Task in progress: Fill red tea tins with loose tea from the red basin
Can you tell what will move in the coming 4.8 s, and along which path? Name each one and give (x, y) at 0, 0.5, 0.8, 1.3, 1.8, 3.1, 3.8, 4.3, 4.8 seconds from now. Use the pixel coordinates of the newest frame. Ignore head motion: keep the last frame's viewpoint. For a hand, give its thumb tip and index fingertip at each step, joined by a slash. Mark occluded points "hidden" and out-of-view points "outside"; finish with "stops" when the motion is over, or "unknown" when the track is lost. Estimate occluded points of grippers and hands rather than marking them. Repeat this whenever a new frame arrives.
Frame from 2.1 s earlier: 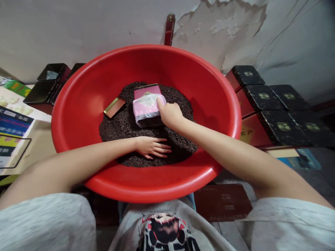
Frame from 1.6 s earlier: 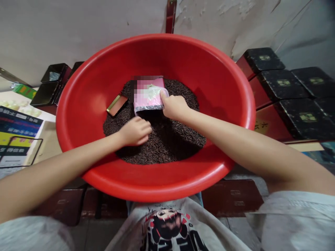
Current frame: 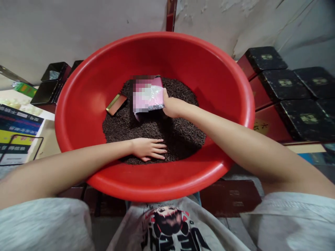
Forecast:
left hand: (149, 161)/(163, 162) (160, 133)/(166, 124) (155, 155)/(165, 153) (162, 144)/(166, 137) (155, 147)/(164, 147) (167, 135)/(172, 125) (156, 121)/(163, 114) (163, 159)/(172, 152) (161, 126)/(165, 118)

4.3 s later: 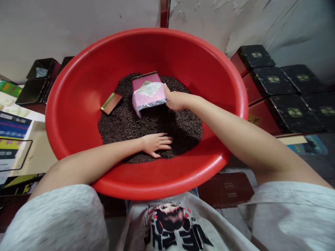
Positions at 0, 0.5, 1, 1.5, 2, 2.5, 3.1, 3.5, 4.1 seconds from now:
red tea tin: (149, 93) (149, 92) (149, 92) (149, 92) (150, 87) (153, 85) (170, 67) (172, 62) (155, 88)
clear plastic liner bag: (150, 97) (150, 96) (150, 96) (150, 96) (150, 85) (152, 80) (172, 61) (172, 60) (153, 90)
left hand: (161, 157)/(170, 149) (159, 123)/(162, 115) (159, 156)/(168, 148) (157, 133)/(166, 130) (154, 106)/(162, 100) (153, 94)/(150, 87) (131, 90)/(129, 85) (137, 106)/(132, 104) (134, 128)/(124, 117)

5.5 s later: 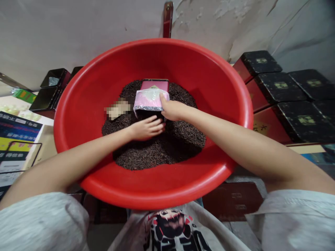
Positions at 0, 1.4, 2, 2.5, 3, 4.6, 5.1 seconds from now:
red tea tin: (152, 98) (155, 97) (163, 88) (170, 68) (158, 71) (157, 107) (155, 106)
clear plastic liner bag: (152, 101) (155, 101) (163, 84) (174, 62) (158, 69) (157, 104) (155, 101)
left hand: (153, 136)/(164, 135) (153, 141)/(162, 142) (162, 99)/(170, 85) (147, 95)/(145, 92) (147, 98)/(141, 73) (143, 96)/(144, 102) unknown
right hand: (163, 112)/(161, 92) (169, 112)/(164, 90) (172, 86)/(170, 90) (187, 75)/(176, 75) (173, 82)/(169, 82) (168, 82)/(172, 86) (143, 114)/(157, 103)

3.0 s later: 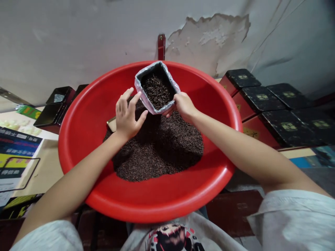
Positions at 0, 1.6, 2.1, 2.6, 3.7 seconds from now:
red tea tin: (157, 89) (157, 120) (156, 119) (157, 122) (157, 126)
clear plastic liner bag: (157, 88) (157, 117) (155, 115) (156, 118) (155, 104)
left hand: (148, 112)/(142, 92) (144, 111)/(145, 115) unknown
right hand: (170, 98)/(167, 99) (166, 98)/(169, 101) (145, 127)/(157, 117) (154, 106)/(155, 103) (176, 83)/(181, 81)

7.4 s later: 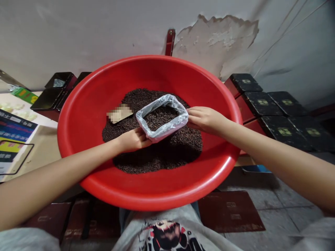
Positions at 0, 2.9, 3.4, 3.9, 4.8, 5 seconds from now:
red tea tin: (162, 119) (143, 114) stops
clear plastic liner bag: (162, 118) (145, 111) stops
left hand: (144, 139)/(151, 140) (135, 101)/(131, 111) (132, 94)/(132, 112) (131, 95)/(132, 110) stops

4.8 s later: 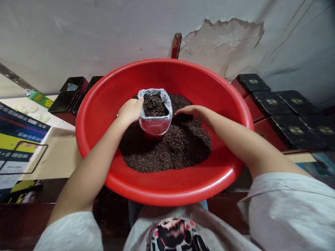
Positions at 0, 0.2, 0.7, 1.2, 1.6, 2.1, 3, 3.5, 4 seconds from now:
clear plastic liner bag: (155, 111) (155, 111) (155, 111) (155, 112) (155, 112) (154, 112) (157, 112) (157, 107) (156, 96)
left hand: (142, 97)/(142, 111) (142, 97)/(142, 110) (142, 97)/(142, 111) (142, 96)/(142, 110) (143, 97)/(142, 110) (143, 97)/(142, 106) (159, 99)/(155, 92) unknown
right hand: (175, 115)/(179, 118) (183, 99)/(184, 103) unknown

